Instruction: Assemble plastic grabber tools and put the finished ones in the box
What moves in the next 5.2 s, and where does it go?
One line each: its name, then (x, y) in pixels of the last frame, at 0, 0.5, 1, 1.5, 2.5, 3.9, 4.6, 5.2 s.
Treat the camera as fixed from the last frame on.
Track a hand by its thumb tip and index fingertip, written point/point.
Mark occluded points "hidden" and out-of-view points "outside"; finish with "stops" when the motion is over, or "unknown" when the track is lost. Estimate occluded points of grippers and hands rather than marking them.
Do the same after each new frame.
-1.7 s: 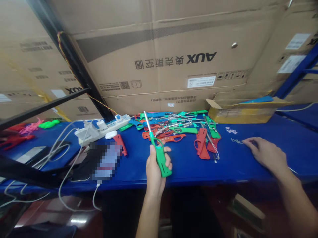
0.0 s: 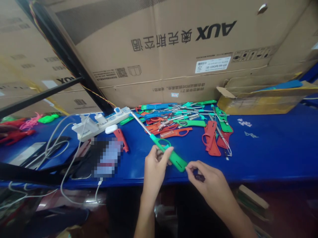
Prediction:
green grabber tool with silver rod: (168, 151) (169, 152) (168, 152) (173, 156) (169, 148) stops
small dark red screwdriver: (199, 176) (200, 175) (197, 176) (202, 180) (205, 140) (199, 144) (188, 146) (188, 140)
right hand: (189, 169)/(188, 173) (188, 168)/(185, 168) (188, 169)/(188, 163) (193, 171)/(189, 161) (198, 141)/(204, 127) (190, 145)/(196, 138) (187, 144)/(182, 137) (187, 140)/(187, 126)

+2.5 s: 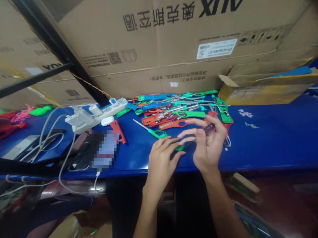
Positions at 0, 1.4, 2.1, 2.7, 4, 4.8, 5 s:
small dark red screwdriver: (205, 131) (198, 135) (187, 138) (187, 132) (186, 132) (186, 134) (193, 136)
right hand: (197, 132)/(204, 118) (189, 136)/(195, 129) (186, 136)/(180, 128) (186, 132)/(186, 116) (189, 130)/(179, 119) (190, 131)/(182, 119) (191, 134)/(189, 126)

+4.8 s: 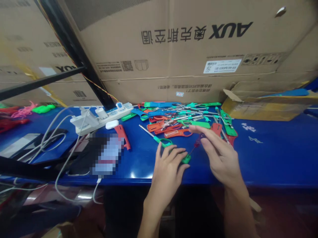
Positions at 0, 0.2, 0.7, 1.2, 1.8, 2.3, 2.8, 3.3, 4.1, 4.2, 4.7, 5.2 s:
green grabber tool with silver rod: (172, 149) (173, 150) (172, 151) (171, 150) (172, 151) (173, 153) (173, 154) (172, 155) (172, 157) (172, 156) (175, 132) (201, 100)
small dark red screwdriver: (197, 144) (204, 146) (198, 145) (199, 143) (198, 142) (199, 148) (199, 148) (198, 149) hidden hidden hidden hidden
left hand: (189, 164)/(192, 154) (188, 163)/(193, 155) (190, 163)/(192, 154) (191, 163)/(192, 154) (191, 164)/(192, 155) (192, 164)/(193, 156) (193, 166)/(193, 157) (194, 167)/(193, 158) (186, 160)/(185, 154) (169, 149)/(173, 151) (177, 156)/(181, 160) (185, 159)/(191, 166)
right hand: (201, 141)/(194, 129) (201, 144)/(201, 136) (201, 140)/(194, 131) (199, 140)/(196, 126) (202, 142)/(195, 127) (203, 144)/(192, 135) (198, 144)/(198, 140) (201, 144)/(194, 138) (189, 141)/(179, 136) (183, 146)/(174, 143) (178, 137)/(181, 136) (199, 110)/(202, 110)

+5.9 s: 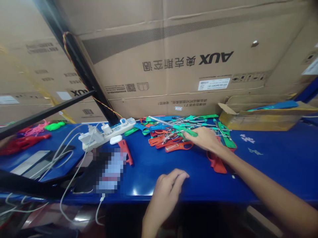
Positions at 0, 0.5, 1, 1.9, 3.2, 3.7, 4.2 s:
green grabber tool with silver rod: (192, 133) (193, 132) (192, 131) (282, 89) (264, 107) stops
left hand: (184, 173)/(190, 179) (183, 172)/(190, 176) (184, 172)/(190, 176) (185, 173)/(189, 178) (176, 159)/(180, 161) (168, 127)/(167, 126) (178, 132)/(177, 133)
right hand: (184, 132)/(196, 141) (186, 132)/(195, 140) (190, 132)/(196, 140) (286, 86)/(301, 95) unknown

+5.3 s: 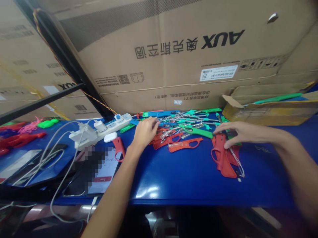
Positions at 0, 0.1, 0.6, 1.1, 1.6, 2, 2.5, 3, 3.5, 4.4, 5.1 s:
red plastic handle shell: (160, 138) (156, 137) (158, 135) (164, 114) (185, 138) (181, 159) stops
red plastic handle shell: (219, 148) (219, 147) (209, 147) (208, 149) (207, 150) stops
green grabber body with black rod: hidden hidden hidden hidden hidden hidden hidden (206, 117) (207, 115) (208, 123) (204, 132)
left hand: (158, 122)/(159, 123) (156, 122)/(157, 124) (159, 136)/(161, 136) (162, 121)/(161, 122) (174, 126)/(173, 133) (167, 124)/(167, 125) (166, 124)/(168, 123) (171, 122)/(168, 109) (187, 133)/(187, 126) (174, 122)/(178, 118) (178, 128)/(179, 126)
right hand: (221, 144)/(213, 135) (221, 146)/(213, 136) (208, 135)/(206, 131) (193, 133)/(188, 130) (190, 140)/(184, 142) (190, 142)/(186, 143) (206, 120)/(202, 118) (201, 118)/(196, 114) (208, 118)/(200, 112) (201, 124)/(197, 120) (196, 135)/(188, 130)

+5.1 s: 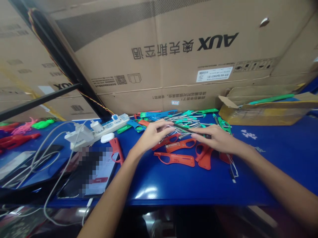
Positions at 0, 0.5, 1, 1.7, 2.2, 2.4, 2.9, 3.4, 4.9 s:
green grabber body with black rod: (200, 133) (200, 134) (201, 135) (200, 133) (201, 138) (202, 137) (197, 132) (199, 132) (209, 136)
left hand: (175, 129)/(176, 127) (172, 126)/(178, 124) (175, 128)/(177, 125) (173, 130)/(175, 123) (174, 134)/(177, 133) (174, 132)/(176, 133) (175, 133)/(180, 131) (175, 135)/(178, 134) (173, 130)/(174, 134)
right hand: (193, 136)/(184, 131) (193, 135)/(202, 144) (191, 136)/(194, 142) (192, 134)/(202, 143) (192, 136)/(192, 145) (192, 135)/(194, 145) (190, 140)/(195, 148) (189, 143)/(192, 148) (200, 143)/(199, 135)

